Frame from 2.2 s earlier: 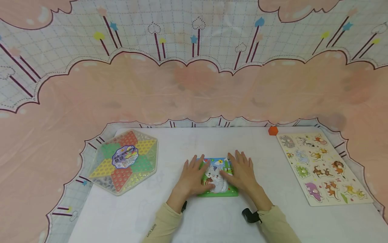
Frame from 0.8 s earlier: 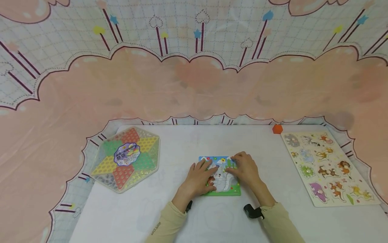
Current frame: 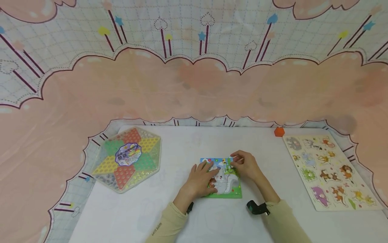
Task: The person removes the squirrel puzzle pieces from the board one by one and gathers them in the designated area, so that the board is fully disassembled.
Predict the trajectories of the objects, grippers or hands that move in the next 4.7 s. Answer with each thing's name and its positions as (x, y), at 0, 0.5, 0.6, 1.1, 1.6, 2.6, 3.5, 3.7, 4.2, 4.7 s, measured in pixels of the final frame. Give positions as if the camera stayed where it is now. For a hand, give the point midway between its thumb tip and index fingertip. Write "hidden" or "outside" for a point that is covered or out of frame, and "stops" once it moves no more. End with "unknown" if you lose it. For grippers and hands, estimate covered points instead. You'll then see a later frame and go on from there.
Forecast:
corner puzzle piece with sky and trees: (231, 163) (232, 152) (232, 149) (234, 139) (234, 134) (237, 132) (240, 138) (242, 143) (251, 156) (265, 163)
right hand: (227, 160) (232, 148) (233, 146) (234, 136) (234, 132) (236, 131) (240, 136) (243, 140) (251, 151) (265, 159)

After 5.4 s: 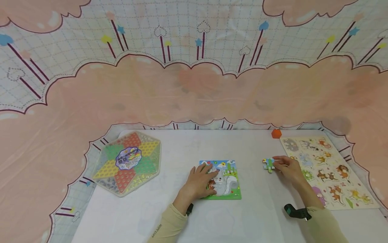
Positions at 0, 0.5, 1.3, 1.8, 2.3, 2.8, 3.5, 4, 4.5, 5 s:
right hand: (269, 160) (269, 160) (269, 161) (255, 160) (234, 173) (228, 178) stops

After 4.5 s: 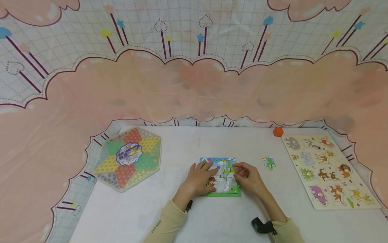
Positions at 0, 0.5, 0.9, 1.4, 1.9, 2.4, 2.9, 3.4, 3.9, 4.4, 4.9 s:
edge puzzle piece with squirrel tail tip: (230, 173) (230, 173) (230, 173) (236, 173) (255, 174) (271, 176) stops
right hand: (229, 172) (228, 173) (228, 172) (237, 171) (257, 172) (273, 171) (274, 171) (275, 172) (275, 171) (273, 174) (271, 175)

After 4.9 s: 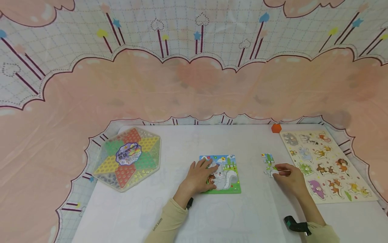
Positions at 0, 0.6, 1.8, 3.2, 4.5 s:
corner puzzle piece with grass and tail base: (233, 186) (233, 186) (233, 186) (231, 183) (246, 180)

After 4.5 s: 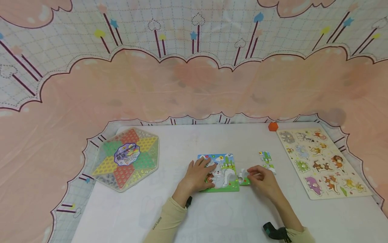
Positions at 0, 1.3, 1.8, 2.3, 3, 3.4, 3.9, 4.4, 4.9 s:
corner puzzle piece with grass and tail base: (244, 178) (269, 179) (273, 180) stops
right hand: (244, 174) (268, 175) (272, 177) (273, 178) (273, 179) (273, 181) (271, 181) (268, 182) (268, 183)

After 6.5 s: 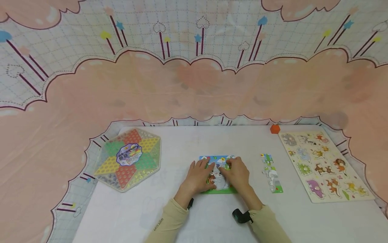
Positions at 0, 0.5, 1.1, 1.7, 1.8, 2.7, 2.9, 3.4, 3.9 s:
edge puzzle piece with blue sky and squirrel ear: (218, 161) (218, 160) (217, 160) (217, 159) (218, 159) (236, 154) (243, 154) (251, 156) (254, 158)
right hand: (219, 166) (218, 166) (219, 160) (218, 159) (219, 158) (238, 155) (244, 154) (254, 156) (256, 159)

